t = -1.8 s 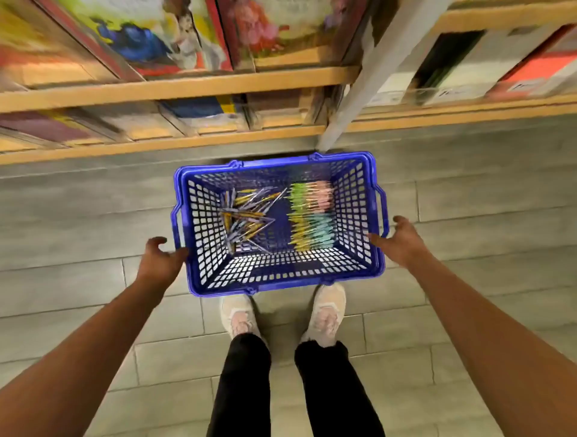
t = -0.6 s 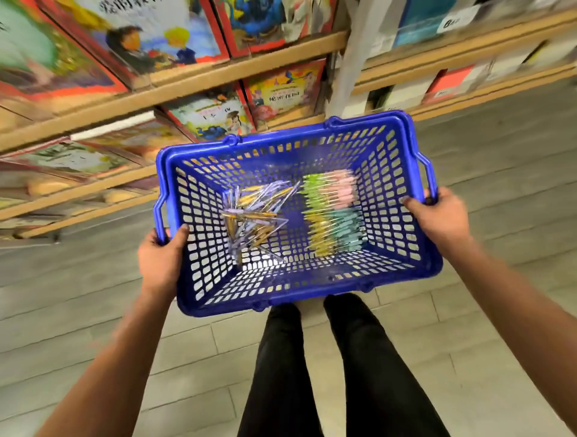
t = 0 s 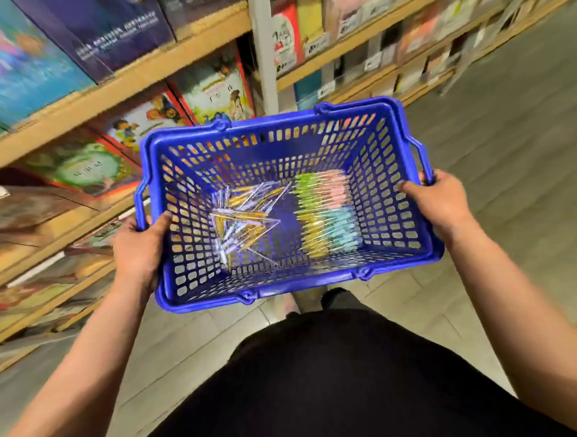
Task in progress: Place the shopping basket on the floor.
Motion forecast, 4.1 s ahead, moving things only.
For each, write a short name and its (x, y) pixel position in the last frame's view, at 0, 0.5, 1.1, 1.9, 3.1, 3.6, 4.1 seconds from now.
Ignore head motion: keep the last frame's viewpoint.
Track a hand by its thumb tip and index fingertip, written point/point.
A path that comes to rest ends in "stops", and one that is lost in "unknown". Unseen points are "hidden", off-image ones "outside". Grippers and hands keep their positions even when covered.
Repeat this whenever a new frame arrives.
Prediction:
blue shopping basket: (287, 206) (409, 183) (568, 139) outside outside outside outside
left hand: (171, 214)/(168, 219) (305, 133)/(299, 137) (485, 58)/(467, 61) outside outside outside outside
right hand: (399, 185)/(408, 182) (543, 215)/(551, 219) outside outside outside outside outside

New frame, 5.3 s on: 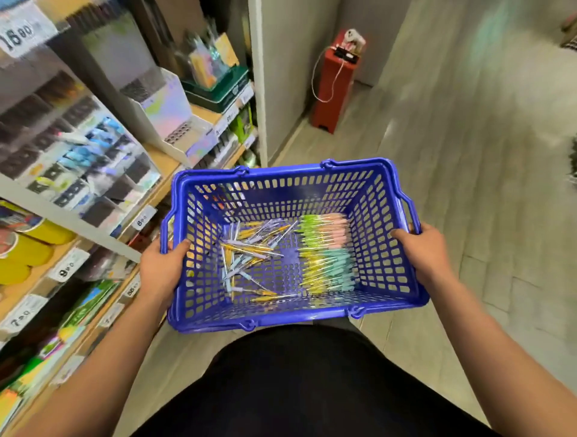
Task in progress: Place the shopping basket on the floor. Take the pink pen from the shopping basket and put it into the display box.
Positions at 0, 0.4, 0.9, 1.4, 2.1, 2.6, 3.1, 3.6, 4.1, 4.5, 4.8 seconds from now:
blue shopping basket: (292, 245) (282, 199) (255, 213) (246, 226) (240, 242) (238, 247) (231, 247) stops
left hand: (188, 239)/(183, 245) (201, 238)/(193, 248) (196, 277)/(196, 285) (198, 275)/(202, 283) (214, 283)/(213, 286) (214, 287)/(212, 288) (207, 285)/(206, 286) (209, 286)/(209, 289) (213, 259)/(217, 260) (237, 248)/(239, 245) (237, 256)/(241, 253)
right hand: (389, 228)/(394, 223) (344, 151)/(347, 147) (293, 156)/(299, 153) (273, 179)/(279, 177) (260, 204)/(265, 202) (257, 211)/(260, 209) (259, 210)/(258, 210) (259, 211)/(258, 212) (254, 219)/(255, 221) (254, 238)/(254, 239) (247, 241)/(246, 242)

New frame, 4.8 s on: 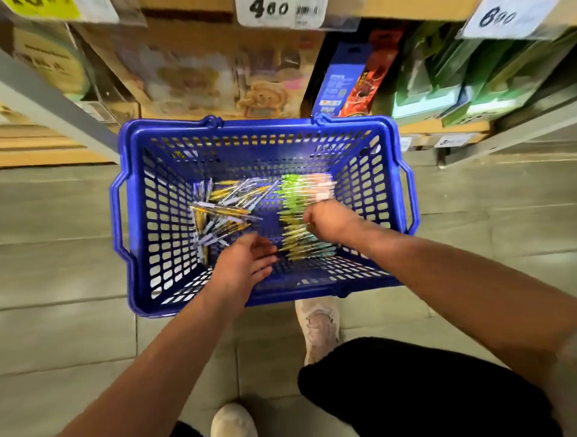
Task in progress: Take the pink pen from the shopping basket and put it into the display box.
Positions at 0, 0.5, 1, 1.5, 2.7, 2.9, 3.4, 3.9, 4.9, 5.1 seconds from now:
bunch of pink and green pens: hidden hidden hidden (265, 225) (255, 226) (256, 225) (250, 228) (253, 210) (246, 211) (248, 212)
left hand: (257, 235)/(270, 244) (249, 200)/(260, 213) (255, 192)/(264, 205) (275, 197)/(275, 203) (257, 202)/(260, 201) (261, 201)/(266, 199) (258, 204)/(256, 205) (253, 189)/(261, 188) (252, 198)/(257, 198) (256, 194)/(259, 195)
right hand: (310, 224)/(305, 221) (298, 208)/(290, 205) (297, 207)/(291, 204) (268, 215)/(266, 214) (285, 205)/(287, 201) (260, 217)/(267, 216) (312, 207)/(304, 205) (289, 199)/(288, 196) (310, 206)/(306, 206) (310, 207)/(305, 206)

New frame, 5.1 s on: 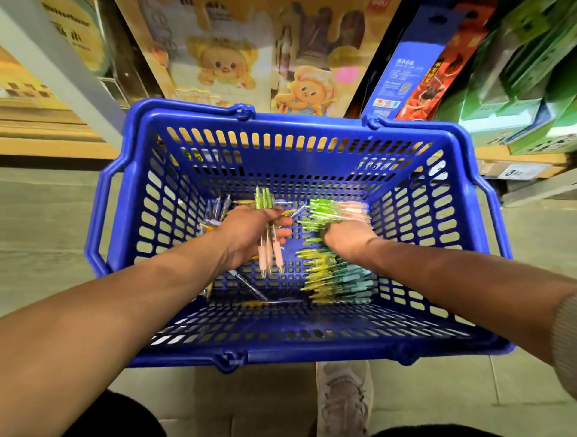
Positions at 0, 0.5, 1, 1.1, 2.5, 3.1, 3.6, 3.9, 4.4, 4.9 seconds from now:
bunch of pink and green pens: (268, 232) (269, 228) (264, 231) (264, 230) (258, 226) (254, 227) (253, 223) (258, 230) (251, 229) (256, 223)
pink and green pen: hidden hidden hidden hidden hidden hidden (286, 221) (268, 237) hidden hidden
left hand: (280, 211)/(284, 213) (278, 209)/(283, 210) (271, 206)/(275, 207) (273, 211)/(279, 211) (270, 194)/(276, 206) (278, 208)/(273, 212) (265, 202)/(268, 208) (279, 208)/(277, 216) (276, 212)/(269, 218) (274, 203)/(278, 207)
right hand: (340, 239)/(334, 238) (277, 223)/(280, 226) (328, 239)/(313, 236) (331, 238)/(312, 235) (270, 229)/(267, 224) (341, 237)/(314, 223) (287, 226)/(284, 219) (276, 236)/(270, 229) (342, 235)/(336, 235) (286, 220)/(287, 211)

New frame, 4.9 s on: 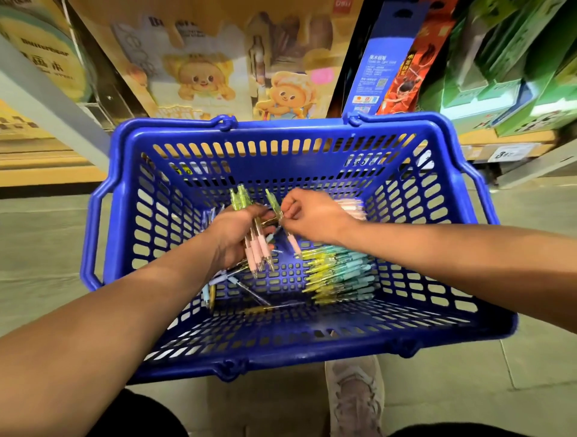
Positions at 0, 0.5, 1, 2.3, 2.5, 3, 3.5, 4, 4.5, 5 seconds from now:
bunch of pink and green pens: (252, 230) (248, 230) (252, 233) (248, 232) (239, 231) (250, 230) (257, 223) (262, 222) (243, 245) hidden
pink and green pen: hidden hidden hidden hidden hidden hidden (312, 224) (302, 224) (293, 229) hidden
left hand: (267, 208)/(272, 212) (263, 204)/(249, 208) (270, 214)/(264, 219) (264, 205)/(253, 215) (257, 210)/(247, 216) (274, 213)/(261, 217) (276, 206)/(268, 208) (277, 201)/(264, 204) (260, 217)/(260, 218) unknown
right hand: (280, 224)/(281, 215) (291, 227)/(287, 222) (342, 224)/(327, 218) (270, 223)/(268, 220) (324, 217)/(314, 215) (338, 231)/(323, 230) (302, 214)/(308, 222) (294, 208)/(290, 209) (289, 208)/(289, 210) unknown

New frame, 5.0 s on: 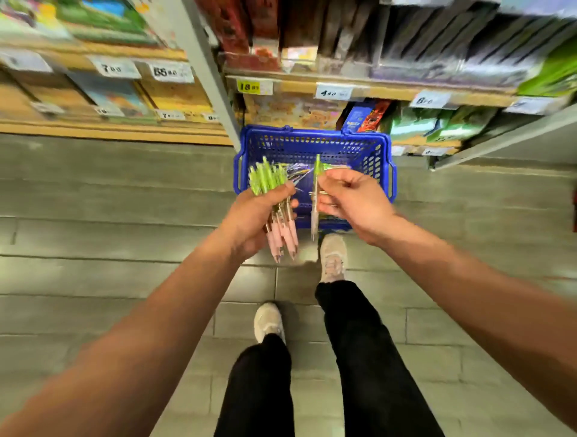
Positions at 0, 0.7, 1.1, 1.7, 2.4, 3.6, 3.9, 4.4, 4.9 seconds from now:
bunch of pink and green pens: (275, 209) hidden hidden hidden outside outside outside outside outside

